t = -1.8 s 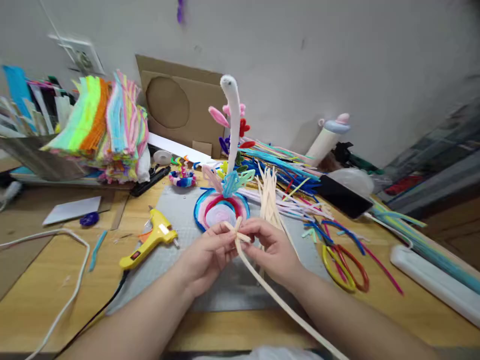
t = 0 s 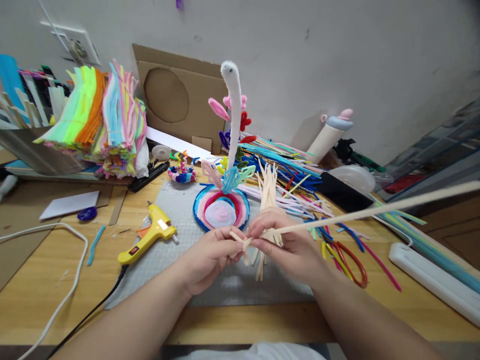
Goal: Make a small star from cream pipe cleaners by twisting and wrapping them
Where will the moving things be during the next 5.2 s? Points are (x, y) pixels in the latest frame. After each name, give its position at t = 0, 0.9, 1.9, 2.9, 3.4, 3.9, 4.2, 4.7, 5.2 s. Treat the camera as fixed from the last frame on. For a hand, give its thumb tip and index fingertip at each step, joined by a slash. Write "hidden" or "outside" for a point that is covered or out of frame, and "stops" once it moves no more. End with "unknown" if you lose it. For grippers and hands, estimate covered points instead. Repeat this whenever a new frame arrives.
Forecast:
cream pipe cleaner star: (245, 244) (241, 237) (238, 235) (243, 235) (244, 237) (245, 238) stops
left hand: (251, 246)/(250, 246) (242, 234)/(244, 239) (245, 237)/(241, 236) (248, 239)/(246, 242) (249, 242)/(247, 244) (249, 242)/(246, 244) (253, 250)/(249, 248) (247, 240)/(246, 247) (247, 239)/(247, 244)
right hand: (255, 242)/(254, 241) (248, 243)/(246, 248) (245, 241)/(242, 244) (251, 233)/(254, 238) (250, 239)/(255, 244) (252, 240)/(253, 244) (250, 242)/(258, 243) (246, 243)/(251, 242) (248, 241)/(253, 241)

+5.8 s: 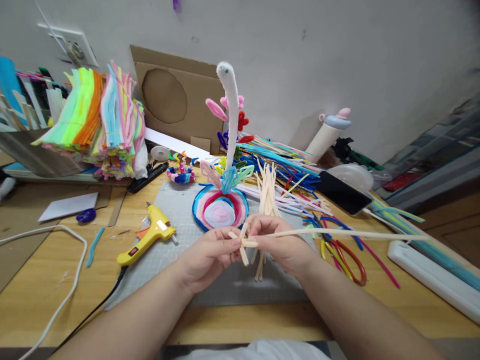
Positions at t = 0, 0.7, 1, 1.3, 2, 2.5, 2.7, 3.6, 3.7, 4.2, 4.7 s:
cream pipe cleaner star: (241, 241) (246, 250) (238, 238) (239, 243) (242, 243) (242, 241) (242, 236) (235, 228) (238, 229) (243, 243) (246, 244)
left hand: (245, 241)/(243, 247) (247, 252)/(250, 251) (238, 238)/(237, 243) (240, 243)/(245, 240) (243, 242)/(244, 243) (243, 240)/(239, 247) (245, 235)/(241, 243) (236, 230)/(233, 232) (237, 232)/(236, 234) (242, 245)/(247, 251) (244, 246)/(244, 253)
right hand: (247, 241)/(255, 242) (244, 245)/(247, 240) (259, 233)/(271, 261) (251, 241)/(242, 238) (247, 250)/(247, 256) (245, 247)/(246, 251) (244, 240)/(250, 246) (243, 244)/(237, 249) (247, 247)/(239, 247) (251, 245)/(251, 249) (255, 246)/(253, 248)

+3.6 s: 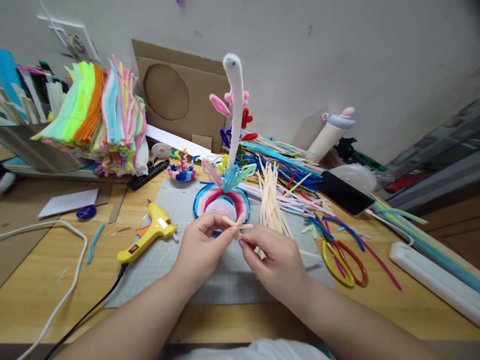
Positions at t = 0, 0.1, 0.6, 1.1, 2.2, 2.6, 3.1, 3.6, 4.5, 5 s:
cream pipe cleaner star: (238, 227) (240, 228) (245, 243) (248, 244) (256, 272) (246, 244) (244, 231) (242, 236) (239, 235) (240, 229)
left hand: (239, 229)/(236, 231) (239, 231)/(239, 233) (244, 244)/(249, 250) (246, 245)/(246, 252) (258, 277)/(256, 278) (249, 248)/(248, 251) (241, 228)/(242, 240) (249, 238)/(237, 238) (234, 240)/(238, 244) (243, 230)/(238, 238)
right hand: (245, 243)/(239, 248) (249, 246)/(241, 247) (254, 244)/(253, 248) (258, 245)/(255, 247) (260, 255)/(255, 260) (253, 253)/(256, 249) (246, 235)/(248, 230) (243, 237)/(243, 236) (249, 238)/(246, 240) (253, 238)/(248, 239)

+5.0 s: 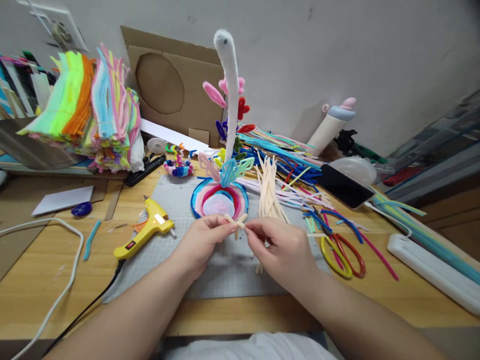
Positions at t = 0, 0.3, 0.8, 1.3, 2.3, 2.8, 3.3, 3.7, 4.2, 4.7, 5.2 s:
cream pipe cleaner star: (237, 224) (237, 223) (236, 221) (239, 228) (238, 223) (234, 224) (235, 223) (236, 221) (231, 220) (241, 235) (239, 230)
left hand: (240, 225)/(235, 233) (238, 225)/(235, 232) (239, 222)/(236, 224) (235, 233)/(242, 230) (240, 226)/(231, 234) (234, 223)/(234, 227) (235, 219)/(238, 225) (235, 218)/(234, 230) (234, 218)/(239, 223) (244, 235)/(245, 242) (243, 231)/(242, 237)
right hand: (250, 233)/(245, 233) (248, 230)/(245, 231) (245, 235)/(238, 231) (250, 233)/(243, 233) (248, 229)/(243, 231) (244, 239)/(238, 239) (249, 233)/(238, 228) (246, 236)/(239, 233) (240, 232)/(239, 230) (246, 229)/(246, 227) (248, 232)/(241, 233)

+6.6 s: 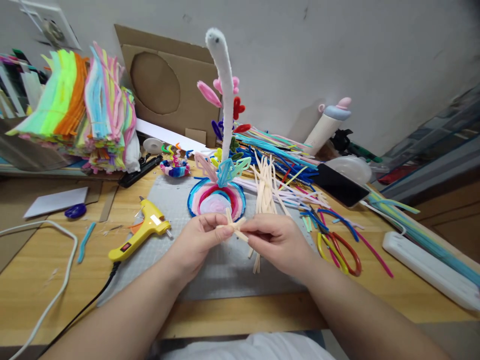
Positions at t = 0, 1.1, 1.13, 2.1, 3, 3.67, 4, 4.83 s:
cream pipe cleaner star: (235, 229) (235, 229) (234, 229) (235, 233) (225, 222) (230, 229) (227, 223) (239, 240)
left hand: (237, 228)/(230, 233) (239, 229)/(242, 233) (238, 229)/(242, 232) (239, 234)/(237, 237) (230, 219)/(226, 228) (236, 227)/(234, 235) (231, 220)/(227, 226) (243, 246)/(241, 243)
right hand: (244, 235)/(234, 235) (241, 225)/(243, 226) (240, 226)/(242, 228) (243, 238)/(239, 247) (241, 239)/(233, 239) (239, 230)/(233, 234) (241, 240)/(235, 245) (245, 240)/(251, 250)

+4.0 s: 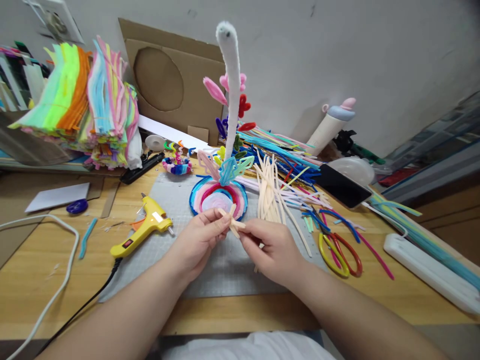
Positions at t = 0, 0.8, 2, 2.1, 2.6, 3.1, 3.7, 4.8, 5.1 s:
cream pipe cleaner star: (230, 221) (242, 239) (235, 229) (235, 229) (232, 224) (228, 217) (228, 219) (229, 221) (232, 222)
left hand: (235, 218)/(231, 224) (247, 244)/(244, 242) (239, 228)/(239, 233) (239, 227)/(239, 235) (235, 223)/(237, 227) (228, 215)/(229, 215) (228, 216)/(232, 217) (233, 219)/(229, 232) (232, 218)/(234, 222)
right hand: (244, 238)/(237, 244) (249, 239)/(254, 249) (243, 236)/(240, 232) (242, 235)/(239, 233) (239, 236)/(237, 230) (244, 243)/(229, 225) (242, 244)/(226, 231) (245, 240)/(231, 229) (247, 232)/(239, 224)

